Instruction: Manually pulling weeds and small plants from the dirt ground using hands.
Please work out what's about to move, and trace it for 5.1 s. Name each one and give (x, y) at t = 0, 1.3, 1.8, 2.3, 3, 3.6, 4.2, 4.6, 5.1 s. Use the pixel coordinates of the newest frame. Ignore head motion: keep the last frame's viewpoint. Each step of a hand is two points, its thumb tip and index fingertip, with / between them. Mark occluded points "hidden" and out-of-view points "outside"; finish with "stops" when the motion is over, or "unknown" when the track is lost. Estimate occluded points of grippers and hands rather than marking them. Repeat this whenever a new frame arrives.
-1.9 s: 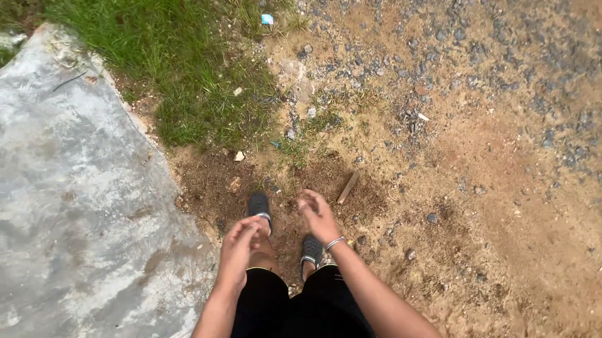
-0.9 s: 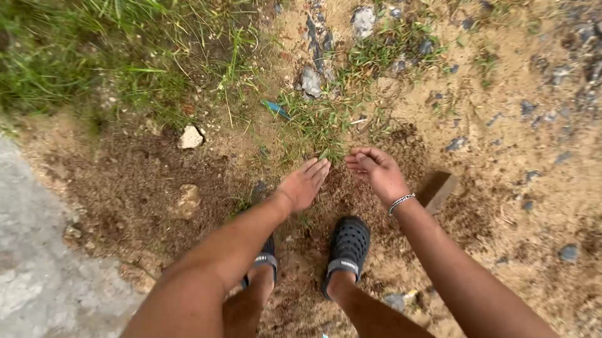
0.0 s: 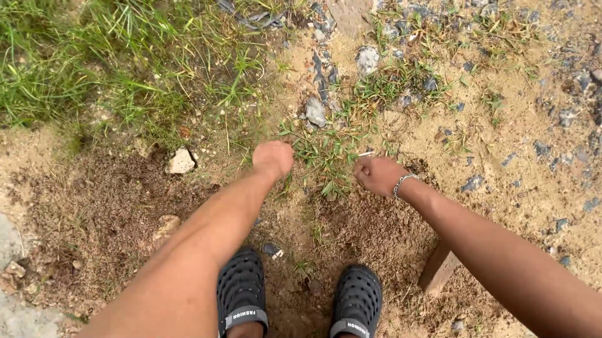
bunch of weeds with roots: (280, 141) (256, 69) (283, 157) (281, 157) (295, 159) (310, 149) (298, 157) (302, 156) (308, 159)
blue plastic strip: hidden (267, 136) hidden hidden hidden hidden (319, 182) stops
left hand: (281, 154)/(282, 159) (253, 61)/(251, 96) (291, 166)/(279, 169) (292, 166)/(281, 163) (313, 162)/(319, 177) (321, 147)/(326, 150) (306, 162)/(309, 163) (308, 164)/(306, 162) (312, 166)/(317, 171)
right hand: (357, 170)/(359, 175) (312, 164)/(332, 141) (342, 150)/(351, 142) (322, 155)/(333, 154) (335, 158)/(344, 167) (331, 156)/(337, 159) (333, 165)/(327, 141) (343, 151)/(346, 140) (334, 144)/(342, 149)

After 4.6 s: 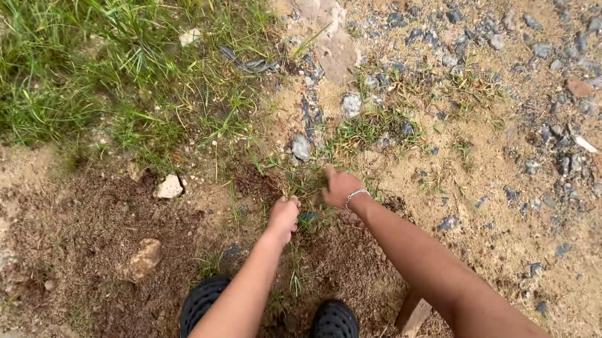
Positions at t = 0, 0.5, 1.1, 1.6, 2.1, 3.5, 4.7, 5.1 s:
bunch of weeds with roots: (287, 191) (292, 194) (305, 192) (268, 184) (266, 197) (269, 196) (307, 193) (306, 192)
left hand: (294, 199)/(292, 197) (298, 201)/(302, 206) (320, 181)/(322, 197) (273, 190)/(269, 192) (270, 208)/(264, 205) (275, 208)/(267, 202) (335, 202)/(335, 209) (313, 192)/(307, 206)
right hand: (327, 189)/(331, 178) (320, 182)/(327, 187) (320, 203)/(325, 204) (304, 225)/(324, 207) (305, 203)/(310, 186) (318, 191)/(327, 199) (344, 225)/(343, 200) (350, 183)/(350, 185)

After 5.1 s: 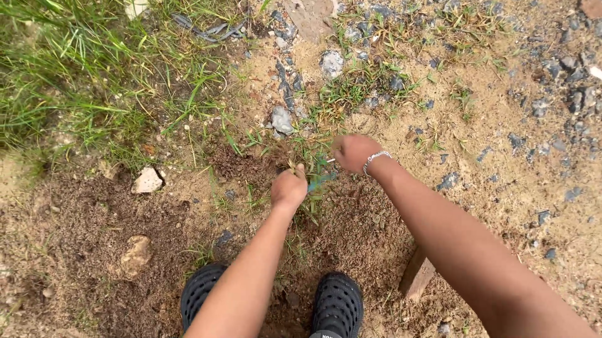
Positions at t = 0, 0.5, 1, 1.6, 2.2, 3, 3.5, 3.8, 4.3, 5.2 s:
bunch of weeds with roots: (293, 166) (294, 174) (266, 180) (267, 180) (267, 178) (261, 169) (241, 169) (246, 167) (247, 168) (250, 172)
left hand: (301, 166)/(297, 180) (301, 183)/(299, 192) (275, 181)/(278, 197) (275, 178)/(272, 181) (274, 176)/(274, 181) (264, 168)/(271, 170) (246, 171)/(255, 171) (252, 170)/(256, 171) (251, 170)/(258, 172) (256, 174)/(255, 176)
right hand: (337, 151)/(338, 154) (304, 158)/(321, 148) (310, 155)/(320, 153) (309, 152)/(324, 158) (309, 148)/(317, 160) (291, 168)/(286, 162) (264, 155)/(260, 138) (270, 154)/(269, 150) (270, 157)/(264, 149) (286, 156)/(301, 152)

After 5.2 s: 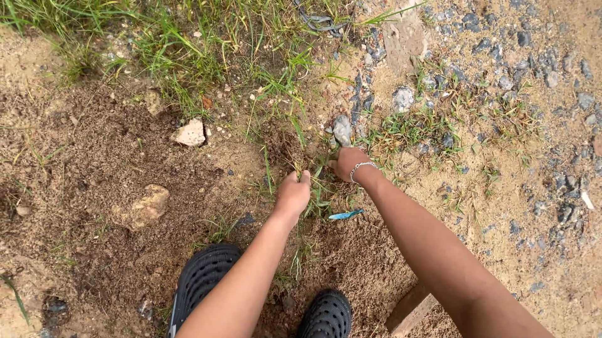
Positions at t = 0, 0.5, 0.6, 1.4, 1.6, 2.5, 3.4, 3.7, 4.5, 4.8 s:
bunch of weeds with roots: (296, 166) (306, 171) (319, 169) (362, 156) (358, 157) (375, 167) (345, 140) (349, 139) (342, 144) (334, 150)
left hand: (305, 172)/(296, 172) (315, 176)/(305, 175) (327, 173)/(317, 172) (369, 170)/(355, 165) (358, 171)/(348, 164) (378, 178)/(369, 169) (352, 148)/(337, 144) (355, 146)/(339, 141) (348, 153)/(342, 156) (340, 160)/(327, 151)
right hand: (328, 163)/(341, 166) (347, 169)/(351, 180) (348, 173)/(347, 177) (397, 191)/(404, 180) (374, 199)/(382, 185) (390, 181)/(389, 182) (381, 140)/(383, 137) (364, 150)/(381, 131) (370, 163)/(367, 151) (371, 171)/(364, 146)

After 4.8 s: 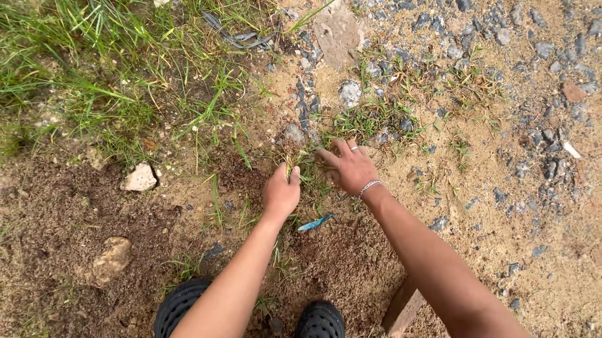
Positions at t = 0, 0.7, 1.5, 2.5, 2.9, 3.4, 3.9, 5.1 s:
bunch of weeds with roots: (290, 161) (286, 175) (281, 178) (308, 194) (290, 190) (258, 187) (269, 191) (301, 166)
left hand: (296, 169)/(285, 163) (291, 183)/(284, 177) (287, 184)/(274, 178) (315, 194)/(325, 204) (298, 201)/(302, 211) (265, 190)/(265, 201) (277, 195)/(275, 202) (307, 168)/(312, 181)
right hand: (330, 173)/(318, 149) (338, 173)/(335, 165) (333, 178)/(331, 173) (329, 207)/(331, 213) (323, 212)/(322, 223) (306, 185)/(310, 168) (307, 189)/(310, 187) (337, 178)/(351, 179)

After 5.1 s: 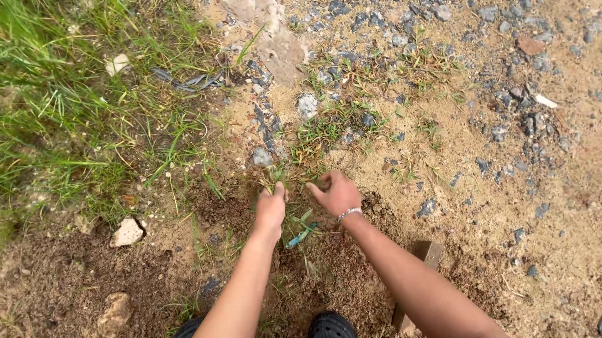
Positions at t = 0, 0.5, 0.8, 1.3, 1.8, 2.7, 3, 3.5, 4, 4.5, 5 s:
bunch of weeds with roots: (273, 183) (269, 190) (274, 188) (278, 188) (277, 184) (269, 201) (263, 198) (265, 209) (270, 207) (292, 190) (288, 145)
left hand: (279, 183)/(287, 194) (276, 191)/(284, 204) (282, 190)/(288, 202) (288, 192)/(291, 205) (286, 183)/(287, 194) (276, 204)/(281, 215) (269, 201)/(275, 211) (272, 212)/(278, 221) (276, 210)/(283, 220) (295, 194)/(300, 192) (296, 147)/(298, 153)
right hand: (309, 186)/(324, 184) (327, 157)/(333, 161) (319, 175)/(323, 131) (306, 162)/(305, 152) (305, 163)/(304, 156) (305, 198)/(311, 201) (288, 195)/(290, 171) (290, 188)/(298, 186) (290, 189)/(301, 193) (307, 199)/(311, 192) (356, 171)/(347, 165)

